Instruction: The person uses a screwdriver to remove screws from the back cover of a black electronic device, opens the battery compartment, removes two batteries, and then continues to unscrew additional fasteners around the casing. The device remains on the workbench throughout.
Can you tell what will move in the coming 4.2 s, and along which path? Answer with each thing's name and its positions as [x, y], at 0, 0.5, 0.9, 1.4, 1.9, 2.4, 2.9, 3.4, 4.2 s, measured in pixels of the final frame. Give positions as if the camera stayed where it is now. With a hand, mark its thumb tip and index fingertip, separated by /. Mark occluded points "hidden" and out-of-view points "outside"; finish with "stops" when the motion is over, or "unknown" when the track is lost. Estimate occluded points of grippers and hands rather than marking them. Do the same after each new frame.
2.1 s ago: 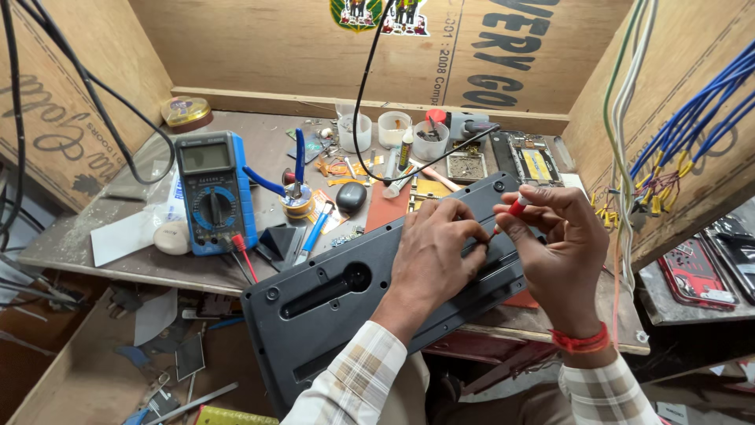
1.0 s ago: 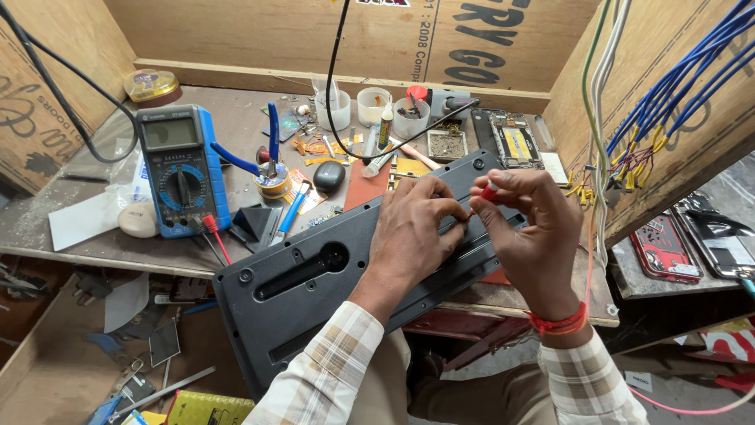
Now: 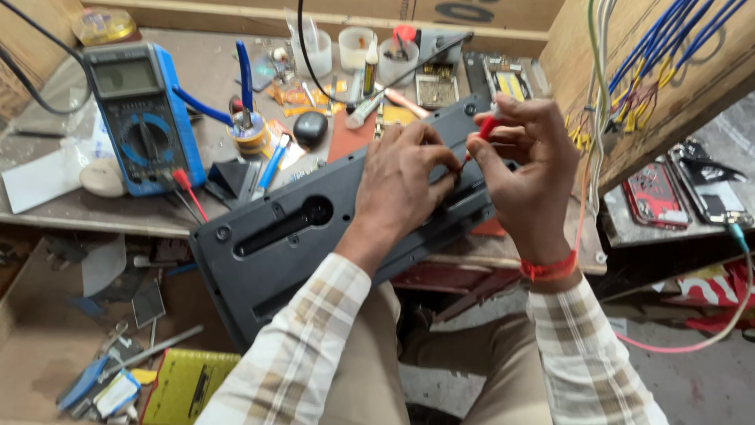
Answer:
left hand: [451, 182]/[455, 169] [449, 173]/[453, 163] [448, 156]/[443, 153] [431, 127]/[427, 131] [134, 246]/[130, 244] [186, 322]/[181, 311] [222, 421]/[133, 253] [695, 408]/[627, 203] [712, 412]/[658, 203]
right hand: [472, 139]/[499, 108] [472, 133]/[506, 97] [494, 120]/[525, 81] [476, 133]/[509, 101] [476, 132]/[510, 102] [479, 141]/[512, 104] [480, 131]/[515, 99] [482, 136]/[517, 102] [484, 132]/[523, 94]

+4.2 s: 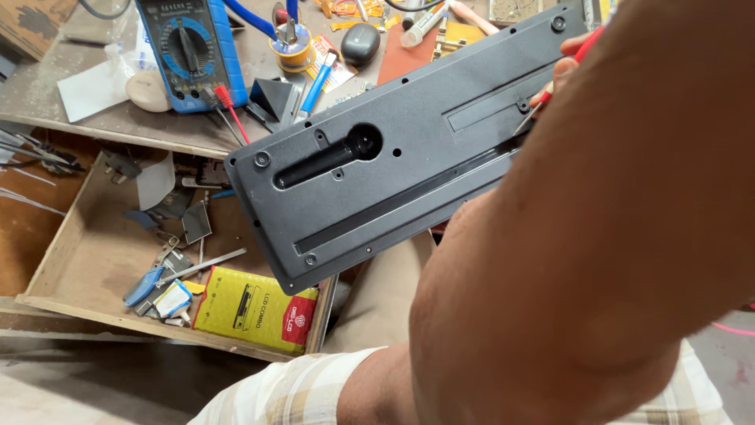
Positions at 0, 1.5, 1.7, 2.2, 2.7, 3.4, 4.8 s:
black plastic electronic keyboard: [415, 149] [415, 149] [415, 149] [415, 149] [410, 127] [420, 110] [425, 105]
red screwdriver with white cap: [569, 67] [562, 71] [560, 72] [566, 68] [557, 73] [602, 66] [588, 72]
left hand: outside [656, 229]/outside [499, 143]/[467, 32] [470, 206]/[471, 76] [436, 215]/[473, 78] [498, 152]/[487, 74] [510, 137]/[508, 80]
right hand: [572, 56]/[639, 2] [553, 70]/[608, 24] [550, 69]/[607, 22] [548, 58]/[609, 12] [547, 53]/[585, 25] [583, 60]/[674, 23] [574, 72]/[650, 42]

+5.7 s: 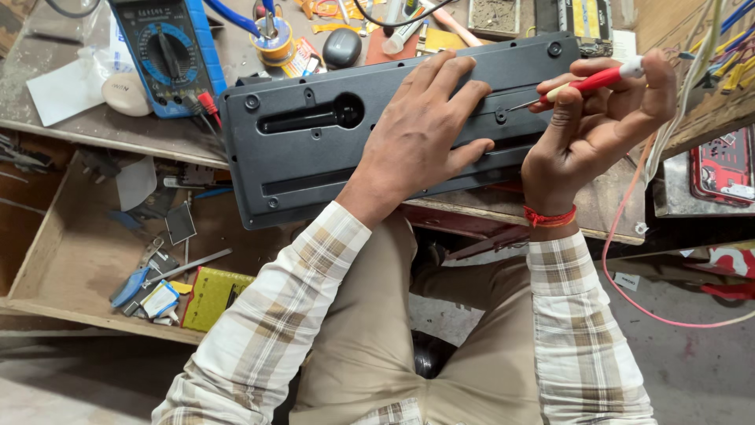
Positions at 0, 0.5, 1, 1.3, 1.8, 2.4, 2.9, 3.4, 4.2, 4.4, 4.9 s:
red screwdriver with white cap: [580, 86] [568, 91] [559, 95] [555, 94] [551, 94] [553, 92] [553, 90] [545, 91] [637, 93] [599, 135] [604, 136]
left hand: [486, 146]/[482, 86] [483, 146]/[479, 82] [480, 149]/[477, 75] [480, 152]/[477, 91] [479, 149]/[477, 90] [481, 147]/[477, 89] [480, 147]/[477, 90] [478, 145]/[475, 92] [485, 144]/[475, 66] [487, 164]/[478, 80] [493, 118]/[478, 79]
right hand: [564, 83]/[642, 65] [559, 85]/[636, 68] [547, 97]/[617, 74] [539, 95]/[605, 72] [535, 95]/[599, 70] [539, 94]/[600, 70] [532, 91]/[600, 68] [526, 91]/[590, 67] [626, 87]/[716, 72] [589, 129]/[662, 110] [596, 129]/[665, 112]

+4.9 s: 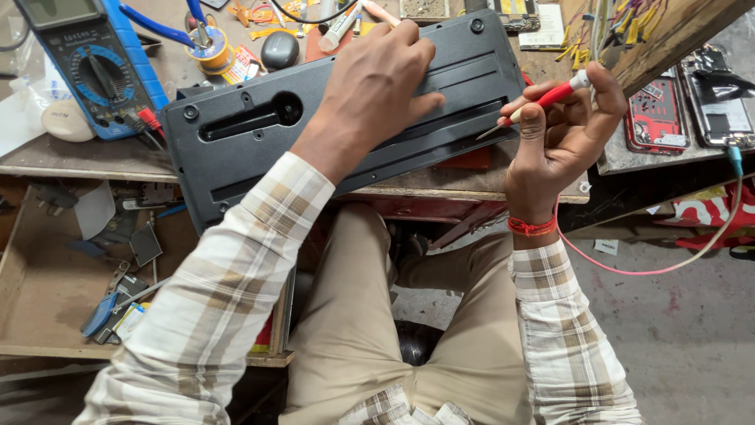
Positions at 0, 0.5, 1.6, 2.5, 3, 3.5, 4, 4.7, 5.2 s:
red screwdriver with white cap: [537, 104] [536, 107] [540, 109] [534, 110] [520, 113] [447, 104] [446, 116] [448, 130] [453, 131]
black battery cover strip: [441, 78] hidden [360, 20] [435, 46] [438, 38] [437, 25] [438, 40] [448, 54] [430, 16]
blue AA battery: hidden hidden [415, 126] [415, 126] [415, 126] [419, 124] [430, 128] [424, 130] [430, 133]
blue AA battery: hidden [471, 74] [471, 74] [471, 74] [471, 74] [445, 122] hidden hidden hidden
left hand: [436, 101]/[415, 65] [439, 68]/[432, 66] outside [404, 99]/[408, 87] [395, 86]/[410, 69] [399, 75]/[418, 68] [406, 90]/[414, 90] [412, 90]/[409, 79] [421, 62]/[414, 52]
right hand: [528, 98]/[586, 74] [523, 103]/[585, 77] [532, 103]/[593, 80] [521, 107]/[581, 82] [498, 102]/[502, 88] [399, 127]/[448, 107] [407, 129]/[440, 120] [418, 131]/[435, 116] [454, 132]/[431, 117]

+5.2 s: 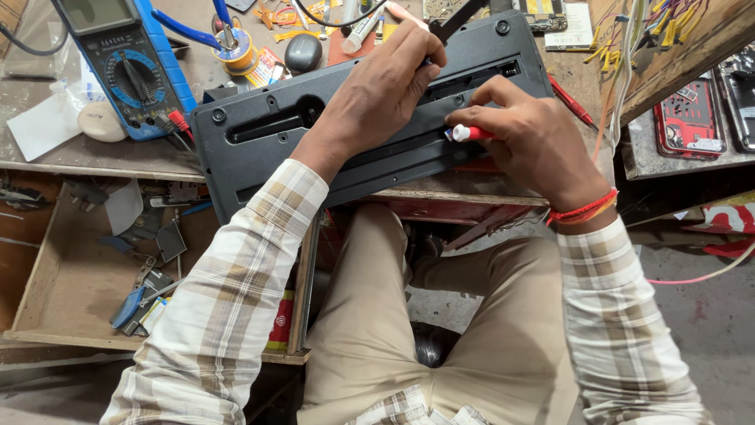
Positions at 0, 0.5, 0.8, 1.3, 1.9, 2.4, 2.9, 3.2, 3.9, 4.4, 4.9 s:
red screwdriver with white cap: [475, 133] [493, 120] [469, 88] [266, 165] [189, 257] [198, 273] [219, 235] [443, 104] [552, 56] [555, 98] [552, 100]
black battery cover strip: [457, 19] [445, 7] [376, 9] [152, 136] [164, 226] [158, 232] [180, 225] [188, 228] [208, 233] stops
blue AA battery: [451, 135] [471, 110] [433, 64] [234, 168] [180, 251] [219, 252] [252, 252] stops
left hand: [445, 64]/[438, 54] [438, 49]/[441, 45] [415, 61]/[412, 62] [188, 192]/[221, 168] [183, 235]/[170, 238] [189, 248]/[178, 240] [199, 241]/[175, 233] [234, 187]/[211, 177] [458, 148]/[450, 102] [458, 169]/[465, 88] [460, 165]/[461, 83]
right hand: [475, 134]/[453, 119] [494, 113]/[475, 96] [421, 79]/[412, 66] [232, 190]/[245, 176] [191, 269]/[165, 253] [198, 283]/[170, 257] [157, 258]/[167, 225] [409, 91]/[395, 92] [561, 67]/[536, 60] [608, 73]/[561, 97] [600, 68]/[558, 94]

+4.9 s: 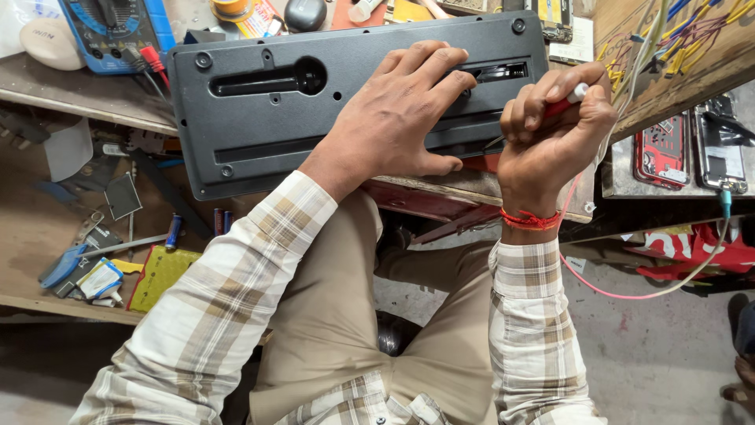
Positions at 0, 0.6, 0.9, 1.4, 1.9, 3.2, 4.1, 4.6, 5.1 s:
red screwdriver with white cap: [552, 109] [543, 109] [535, 108] [519, 117] [520, 124] [526, 114] [508, 117] [511, 117] [522, 123]
right hand: [603, 86]/[559, 104] [594, 95]/[548, 103] [589, 98]/[547, 86] [512, 107]/[548, 94] [526, 113]/[550, 99] [508, 105]/[545, 96] [501, 107]/[512, 100] [507, 105]/[518, 101] [515, 107]/[540, 100]

